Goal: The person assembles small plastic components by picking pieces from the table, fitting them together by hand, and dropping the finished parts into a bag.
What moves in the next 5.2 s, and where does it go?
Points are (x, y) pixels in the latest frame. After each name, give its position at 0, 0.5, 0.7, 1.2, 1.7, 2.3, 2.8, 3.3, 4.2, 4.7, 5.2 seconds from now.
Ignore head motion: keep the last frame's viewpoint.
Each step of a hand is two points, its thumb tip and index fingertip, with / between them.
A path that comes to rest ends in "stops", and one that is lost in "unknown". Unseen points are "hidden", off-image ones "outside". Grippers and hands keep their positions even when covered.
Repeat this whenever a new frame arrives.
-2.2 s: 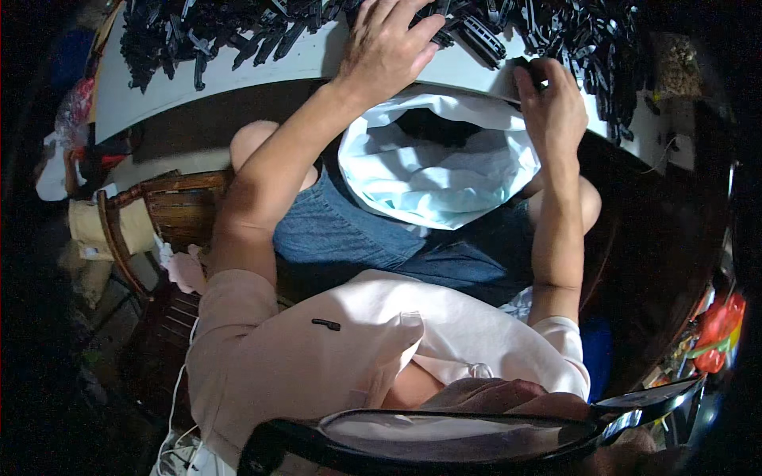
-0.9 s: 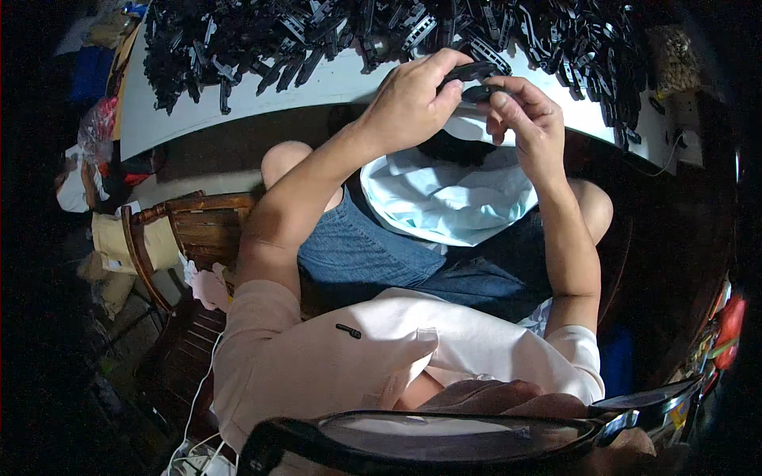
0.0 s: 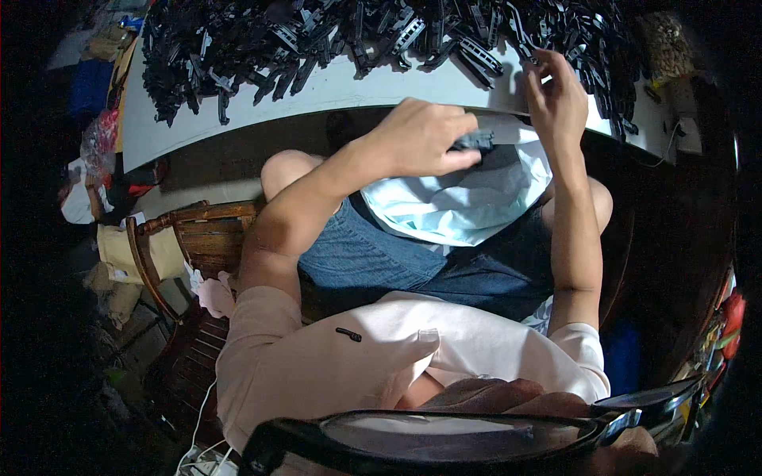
long black plastic clip base: (480, 56) (480, 56) (480, 56) (480, 56) (491, 75) (470, 54) (481, 75) (469, 90) hidden hidden hidden
small black plastic lever: hidden (557, 67) (549, 75) (569, 84) (536, 72) (503, 79) (472, 91) (461, 100) hidden hidden hidden
long black plastic clip base: (474, 69) (474, 69) (474, 69) (474, 69) (474, 69) (474, 69) (474, 69) (474, 69) (493, 80) (477, 78) (471, 73)
small black plastic lever: hidden hidden hidden hidden hidden hidden hidden hidden (535, 77) (504, 76) (479, 95)
left hand: (474, 157)/(463, 133) (445, 80)/(440, 69) (442, 84)/(436, 75) (441, 71)/(438, 60) (471, 96)/(482, 84) (452, 61)/(451, 49) (466, 79)/(464, 81) (471, 113)/(474, 85) (493, 101)/(489, 80) (472, 99)/(465, 83) (458, 100)/(463, 66)
right hand: (525, 65)/(535, 56) (546, 68)/(566, 60) (536, 71)/(557, 69) (556, 71)/(566, 70) (525, 74)/(528, 59) (515, 79)/(515, 70) (485, 94)/(481, 92) (487, 97)/(484, 100) (532, 85)/(538, 74) (513, 85)/(514, 74) (496, 90)/(485, 84)

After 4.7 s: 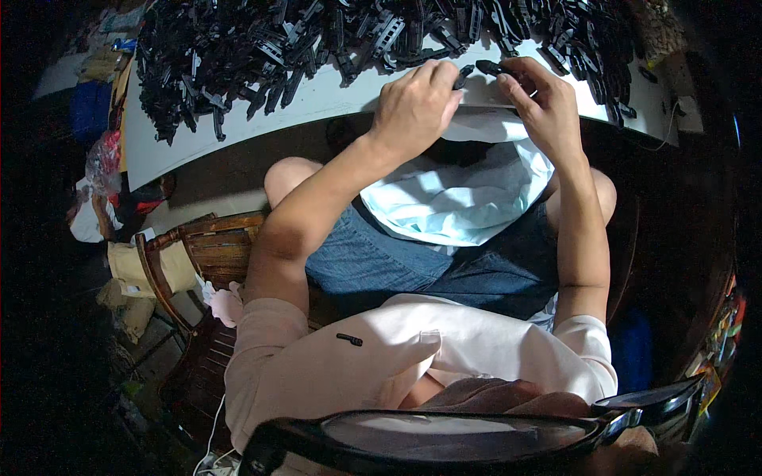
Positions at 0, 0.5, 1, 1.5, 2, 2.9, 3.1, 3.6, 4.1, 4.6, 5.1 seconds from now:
long black plastic clip base: (461, 75) (452, 71) (457, 82) (469, 143) hidden hidden hidden hidden hidden hidden hidden
small black plastic lever: (492, 69) (467, 92) (459, 91) (474, 148) hidden hidden hidden hidden hidden hidden hidden
long black plastic clip base: (419, 57) (419, 57) (419, 57) (419, 57) (442, 68) (464, 71) (458, 69) (456, 80) (472, 128) hidden hidden
small black plastic lever: hidden hidden hidden (550, 62) (519, 62) (473, 88) (473, 94) (458, 91) (472, 135) hidden hidden
long black plastic clip base: hidden hidden hidden hidden hidden hidden hidden hidden hidden (383, 38) (377, 60)
left hand: (461, 96)/(452, 81) (446, 98)/(448, 63) (463, 104)/(456, 78) (468, 118)/(454, 95) (433, 75)/(435, 65) (460, 79)/(464, 60) (455, 76)/(465, 65) (469, 104)/(469, 70) (479, 146)/(472, 118) (390, 77)/(391, 59) (408, 82)/(386, 73)
right hand: (501, 78)/(503, 67) (483, 85)/(472, 79) (480, 90)/(479, 90) (548, 65)/(561, 56) (509, 66)/(517, 59) (469, 99)/(465, 87) (472, 97)/(471, 84) (481, 90)/(477, 86) (572, 62)/(589, 59) (554, 64)/(573, 66) (551, 69)/(567, 61)

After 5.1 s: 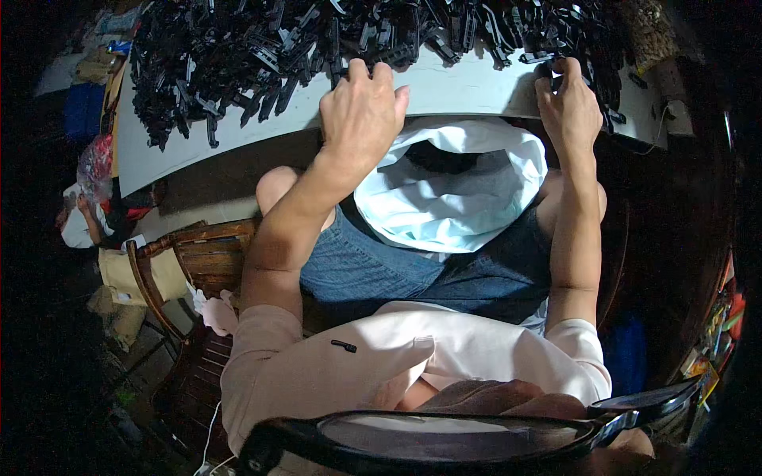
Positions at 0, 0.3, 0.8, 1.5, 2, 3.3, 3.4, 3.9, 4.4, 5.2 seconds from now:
long black plastic clip base: (371, 68) (379, 72) (391, 79) (409, 91) (444, 91) hidden hidden hidden hidden hidden
small black plastic lever: (549, 73) (522, 72) (496, 70) (439, 107) (438, 108) hidden hidden hidden hidden hidden
long black plastic clip base: hidden hidden (395, 66) (395, 66) (395, 66) (395, 66) (395, 66) hidden hidden (425, 104)
left hand: (403, 91)/(381, 81) (383, 80)/(366, 69) (370, 81)/(360, 57) (395, 96)/(389, 84) (439, 122)/(444, 94) (472, 142)/(476, 118) (468, 122)/(470, 93) (453, 88)/(446, 47) (447, 86)/(441, 56) (442, 103)/(432, 86)
right hand: (544, 77)/(560, 69) (523, 80)/(517, 66) (501, 76)/(504, 61) (455, 102)/(452, 103) (459, 101)/(455, 103) (521, 49)/(573, 39) (514, 45)/(566, 31) (481, 21)/(522, 3) (474, 36)/(507, 11) (494, 72)/(502, 46)

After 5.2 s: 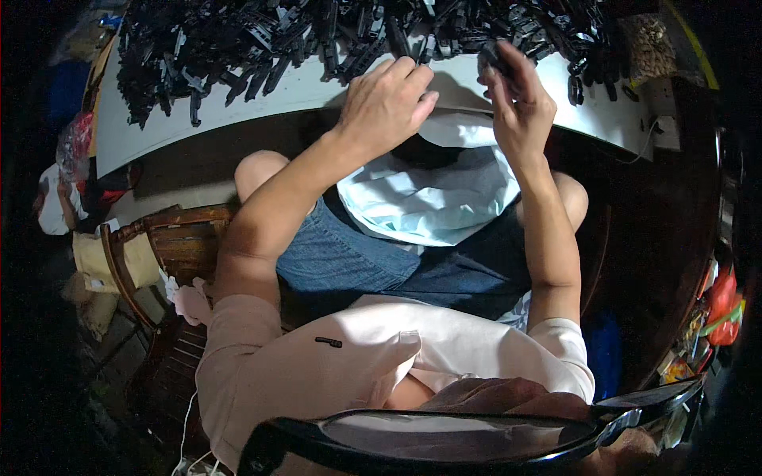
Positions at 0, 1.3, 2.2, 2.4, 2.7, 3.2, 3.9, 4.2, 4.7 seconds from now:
long black plastic clip base: (424, 93) (432, 74) (446, 129) hidden hidden hidden hidden hidden hidden
small black plastic lever: (495, 64) (454, 91) (452, 135) hidden hidden hidden hidden hidden hidden
long black plastic clip base: hidden hidden hidden hidden hidden (368, 43) (437, 85) (438, 111) hidden
small black plastic lever: hidden hidden hidden (487, 72) (485, 75) (448, 75) (431, 98) (436, 120) hidden
left hand: (434, 95)/(426, 78) (415, 90)/(420, 73) (453, 144)/(445, 123) (460, 166)/(457, 135) (386, 77)/(369, 52) (372, 53)/(364, 37) (435, 114)/(431, 79) (440, 130)/(424, 111) (449, 120)/(427, 88)
right hand: (490, 70)/(501, 46) (459, 92)/(455, 83) (483, 75)/(498, 58) (477, 79)/(490, 61) (472, 84)/(480, 63) (464, 85)/(458, 67) (450, 100)/(451, 100) (494, 83)/(498, 75) (501, 90)/(508, 77)

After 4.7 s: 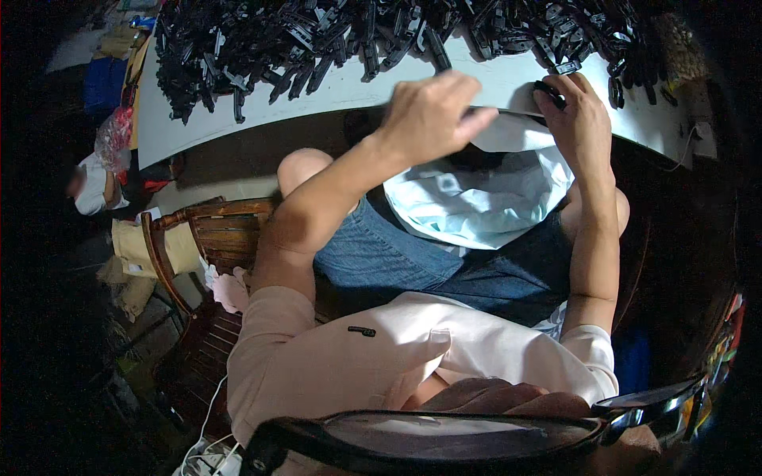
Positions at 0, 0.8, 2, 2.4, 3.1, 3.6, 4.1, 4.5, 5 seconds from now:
long black plastic clip base: (437, 51) (461, 73) (471, 92) (485, 121) hidden hidden hidden hidden hidden
small black plastic lever: (550, 93) (508, 92) (473, 98) (485, 126) hidden hidden hidden hidden hidden
long black plastic clip base: hidden hidden hidden hidden (456, 39) (467, 33) (478, 54) (497, 71) (485, 84)
small black plastic lever: hidden hidden hidden (567, 68) (529, 78) (528, 85) (485, 88) (491, 90) (483, 95)
left hand: (492, 122)/(470, 89) (449, 80)/(438, 65) (484, 109)/(476, 95) (494, 139)/(482, 120) (459, 58)/(476, 46) (474, 38)/(476, 26) (475, 57)/(481, 54) (484, 79)/(494, 61) (484, 112)/(481, 80)
right hand: (543, 92)/(549, 79) (514, 102)/(514, 84) (493, 114)/(492, 98) (566, 84)/(565, 56) (523, 82)/(534, 70) (519, 81)/(524, 76) (498, 85)/(485, 84) (501, 86)/(486, 86) (497, 88)/(486, 103)

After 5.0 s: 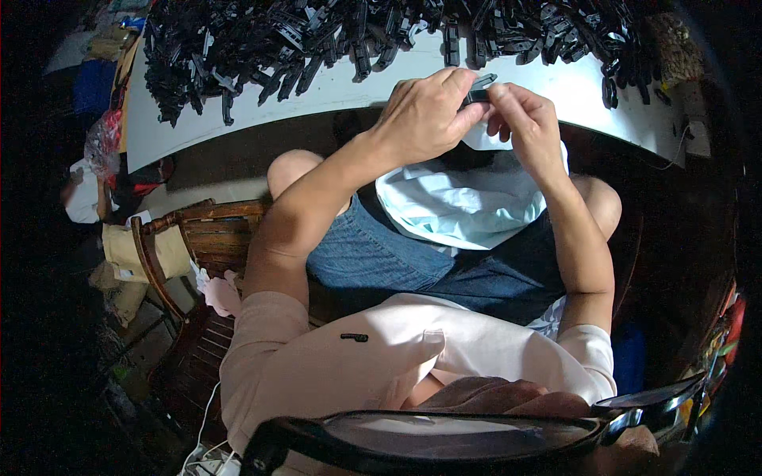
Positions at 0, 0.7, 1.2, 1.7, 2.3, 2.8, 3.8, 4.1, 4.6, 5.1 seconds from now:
long black plastic clip base: (451, 45) (451, 45) (468, 62) (478, 61) (489, 70) hidden hidden hidden hidden hidden
small black plastic lever: (476, 52) (481, 53) (507, 81) (499, 83) (483, 82) hidden hidden hidden hidden hidden
long black plastic clip base: hidden hidden hidden hidden hidden hidden (468, 59) (477, 64) (480, 84) hidden
small black plastic lever: hidden hidden hidden hidden hidden (531, 54) (490, 78) (484, 83) (479, 92) hidden
left hand: (478, 112)/(476, 79) (472, 108)/(478, 95) (450, 64)/(462, 48) (473, 81)/(474, 57) (488, 94)/(485, 62) (505, 139)/(492, 105) (457, 72)/(460, 48) (474, 97)/(469, 61) (482, 105)/(469, 84) (458, 99)/(433, 79)
right hand: (492, 88)/(480, 103) (484, 77)/(485, 56) (504, 85)/(513, 75) (491, 85)/(488, 90) (502, 79)/(488, 95) (529, 69)/(534, 46) (508, 77)/(502, 69) (502, 86)/(496, 81) (504, 83)/(502, 77) (518, 67)/(521, 51)

